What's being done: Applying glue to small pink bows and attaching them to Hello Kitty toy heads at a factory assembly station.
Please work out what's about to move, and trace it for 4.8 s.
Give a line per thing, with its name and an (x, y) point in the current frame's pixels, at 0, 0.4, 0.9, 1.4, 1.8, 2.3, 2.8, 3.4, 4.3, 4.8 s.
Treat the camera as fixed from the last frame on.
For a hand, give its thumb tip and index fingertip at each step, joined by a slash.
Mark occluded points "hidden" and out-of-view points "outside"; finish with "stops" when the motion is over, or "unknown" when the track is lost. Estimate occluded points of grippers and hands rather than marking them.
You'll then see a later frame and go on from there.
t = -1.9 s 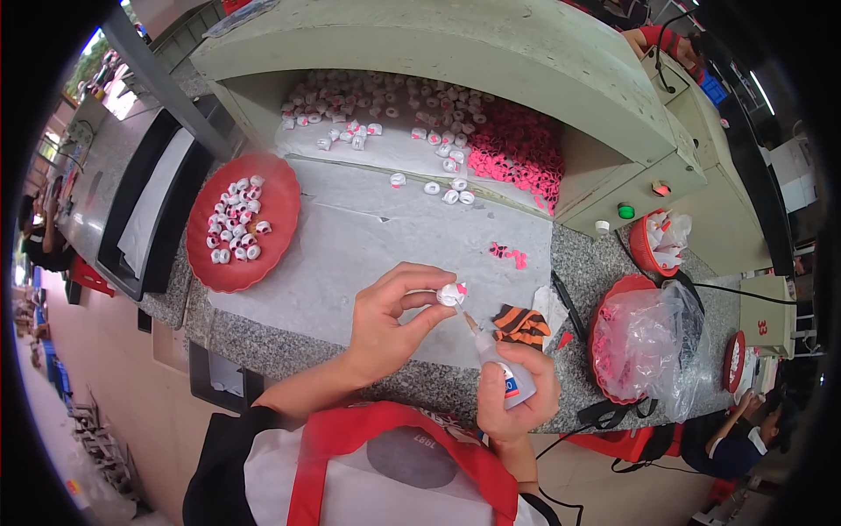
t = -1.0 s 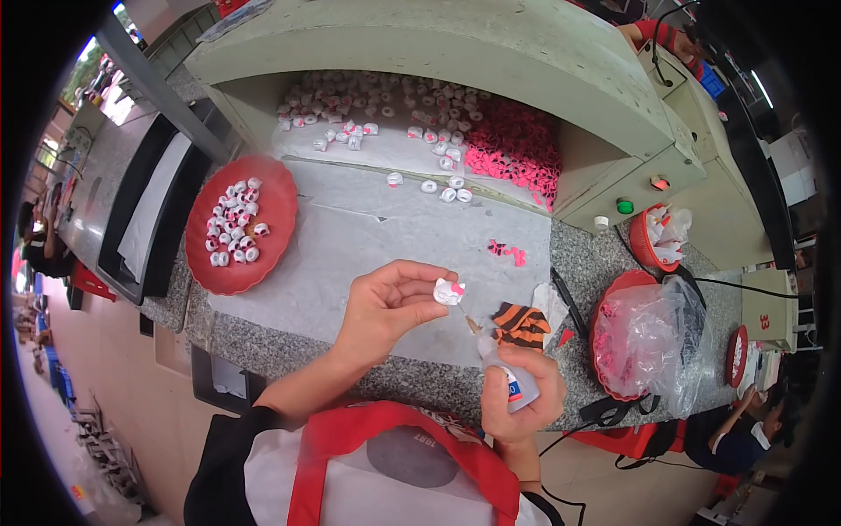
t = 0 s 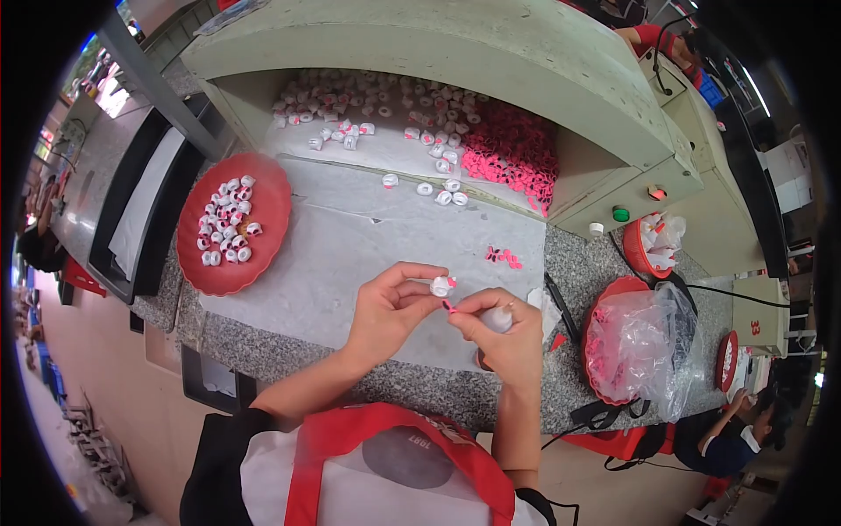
clear glue bottle: (498, 318) (495, 318) (494, 321) (495, 337) (453, 302) (477, 321) (527, 354) (503, 370) (502, 372) (511, 369)
white Hello Kitty toy head: (443, 285) (445, 304) (458, 294) (447, 340) (391, 300) (257, 188) stops
white Hello Kitty toy head: (390, 180) (390, 180) (390, 180) (390, 180) (390, 180) (411, 219) (442, 281) (441, 292) stops
left hand: (437, 302)/(439, 273) (433, 316)/(445, 289) (438, 305)/(451, 284) (432, 335)/(437, 303) (397, 306)/(398, 285) (391, 190)/(392, 174) (437, 299)/(446, 263) (439, 307)/(442, 274) stops
right hand: (456, 315)/(464, 307) (454, 315)/(466, 306) (455, 311)/(462, 295) (451, 339)/(462, 316) (415, 302)/(423, 290) (448, 314)/(462, 294) (516, 350)/(531, 325) (487, 363)/(507, 346) (484, 361)/(505, 345) (496, 360)/(512, 346)

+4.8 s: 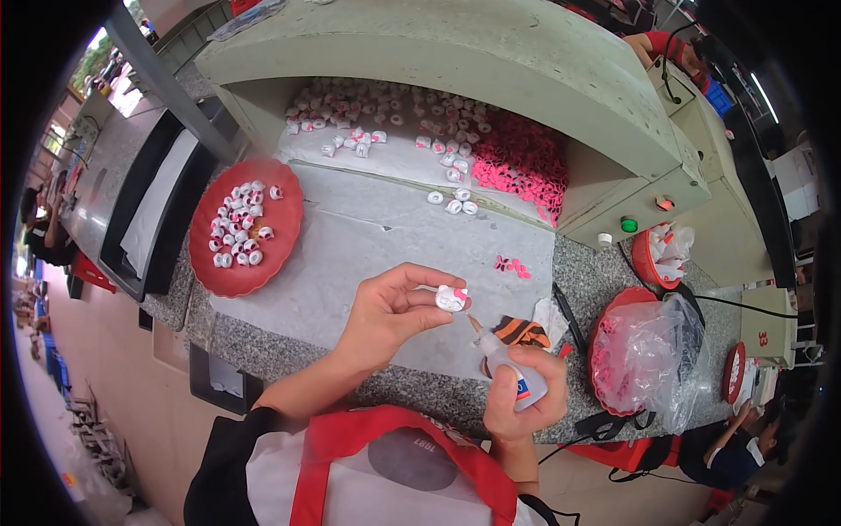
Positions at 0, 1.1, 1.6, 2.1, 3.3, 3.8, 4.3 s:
clear glue bottle: (514, 376) (508, 364) (531, 270) (525, 273) (503, 332) (501, 324) (496, 320)
white Hello Kitty toy head: (452, 299) (446, 291) (438, 295) (436, 290) (455, 298) stops
small pink and black bow: hidden hidden (502, 264) (504, 261) (450, 304) hidden hidden
right hand: (500, 367)/(516, 353) (492, 354)/(506, 337) (510, 265)/(517, 261) (502, 266)/(509, 259) (464, 307)/(485, 309) (458, 314)/(467, 294) (457, 308)/(464, 292)

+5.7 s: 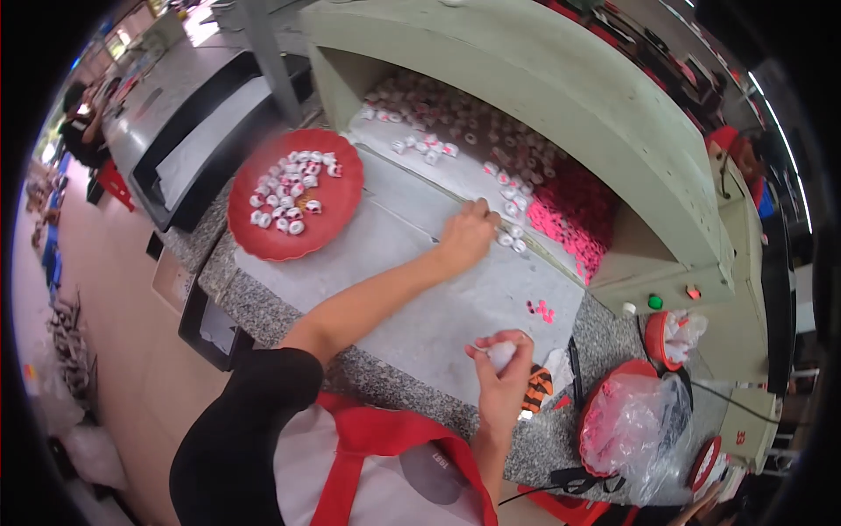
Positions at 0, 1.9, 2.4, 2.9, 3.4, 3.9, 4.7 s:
clear glue bottle: (501, 354) (529, 419) (535, 420) (557, 349) (540, 403) (531, 405) (537, 367)
white Hello Kitty toy head: hidden (504, 329) (505, 328) (495, 315) (502, 315) (504, 317) (510, 320)
small pink and black bow: (531, 306) (531, 306) (531, 306) (531, 306) (531, 306) (531, 306) (504, 338)
left hand: (491, 233)/(496, 221) (493, 341)/(505, 312) (491, 343)/(500, 308) (482, 328)/(490, 301) (483, 332)/(498, 298) (484, 335)/(499, 301) (490, 332)/(504, 306)
right hand: (479, 349)/(502, 333) (517, 406)/(539, 395) (525, 407)/(543, 398) (546, 337)/(551, 332) (532, 391)/(552, 380) (521, 392)/(538, 382) (514, 343)/(520, 338)

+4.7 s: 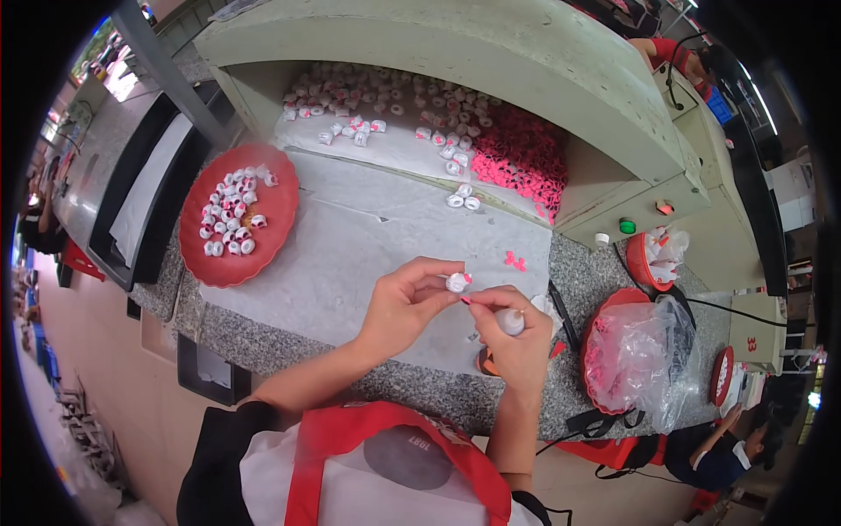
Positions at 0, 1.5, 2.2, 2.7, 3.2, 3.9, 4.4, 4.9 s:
clear glue bottle: (510, 321) (502, 321) (468, 303) (490, 318) (530, 358) (509, 387) (512, 388) (512, 394)
white Hello Kitty toy head: (459, 281) (464, 294) (420, 299) (259, 161) stops
white Hello Kitty toy head: (464, 191) (464, 191) (464, 191) (459, 228) (451, 284) (462, 299) stops
left hand: (451, 297)/(458, 267) (453, 299)/(463, 278) (411, 309)/(415, 285) (463, 198)/(456, 185) (450, 302)/(458, 265) (458, 315)/(462, 281) stops
right hand: (479, 302)/(483, 295) (468, 309)/(477, 297) (430, 298)/(435, 292) (464, 309)/(475, 301) (517, 355)/(539, 324) (491, 381)/(513, 365) stops

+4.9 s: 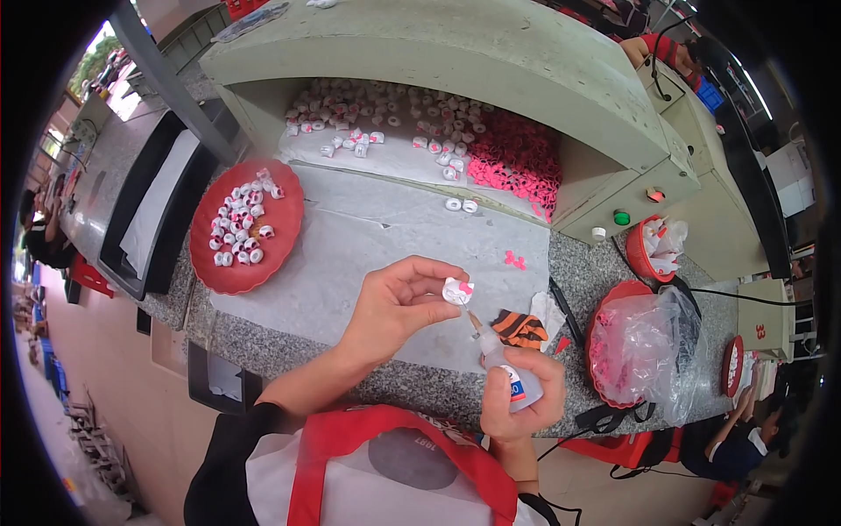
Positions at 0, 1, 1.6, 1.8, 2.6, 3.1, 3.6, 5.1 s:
clear glue bottle: (511, 380) (548, 304) (508, 332) (506, 330) (508, 327) (511, 334) (520, 347) (543, 306)
white Hello Kitty toy head: (457, 291) (452, 291) (458, 297) (455, 311) (467, 298) (463, 319) (474, 318) hidden
small pink and black bow: (509, 256) (509, 256) (458, 310) (451, 318) hidden hidden (480, 313) hidden
orange and black striped cloth: (518, 329) (518, 329) (518, 329) (518, 329) hidden hidden (507, 336) (567, 343)
white tissue scrap: (547, 312) (547, 312) (547, 312) (547, 312) (547, 312) (547, 312) (547, 312) (505, 318)
left hand: (452, 311)/(454, 272) (447, 306)/(451, 276) (450, 309)/(456, 282) (445, 318)/(457, 292) (455, 305)/(464, 282) (449, 331)/(457, 307) (461, 327)/(467, 308) (492, 193)/(493, 175)
right hand: (491, 370)/(512, 351) (531, 295)/(537, 289) (473, 316)/(479, 309) (466, 322)/(477, 315) (472, 313)/(481, 293) (468, 328)/(478, 311) (514, 339)/(528, 333) (528, 299)/(536, 289)

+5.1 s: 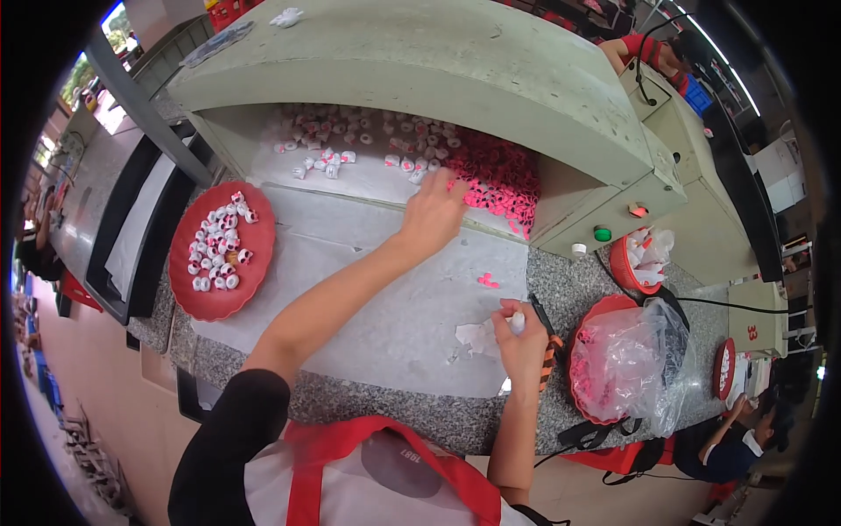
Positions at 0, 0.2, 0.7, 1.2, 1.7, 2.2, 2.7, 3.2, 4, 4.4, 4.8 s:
clear glue bottle: (516, 323) (513, 334) (511, 313) (508, 314) (504, 313) (502, 307) (501, 309) (503, 312) (496, 376) (469, 405) (465, 403)
white Hello Kitty toy head: hidden hidden hidden hidden hidden hidden (187, 347) (187, 347) (410, 315) (413, 327) (410, 327)
handful of pink bows: hidden hidden (493, 212) (466, 278) stops
handful of white toy heads: hidden hidden hidden hidden (387, 163) (357, 236) (352, 246) stops
left hand: (461, 208)/(462, 189) (491, 163)/(491, 141) (510, 206)/(502, 198) (415, 105)/(416, 97) (400, 174)/(402, 161) (371, 252)/(379, 235) outside outside (410, 333)/(416, 297) (415, 343)/(411, 311) (412, 343)/(409, 311)
right hand: (500, 317)/(509, 305) (504, 326)/(515, 317) (498, 303)/(508, 297) (490, 302)/(497, 299) (490, 305)/(498, 300) (486, 302)/(494, 296) (485, 300)/(493, 295) (486, 302)/(494, 295) (475, 379)/(496, 351) (453, 400)/(473, 384) (443, 395)/(467, 378)

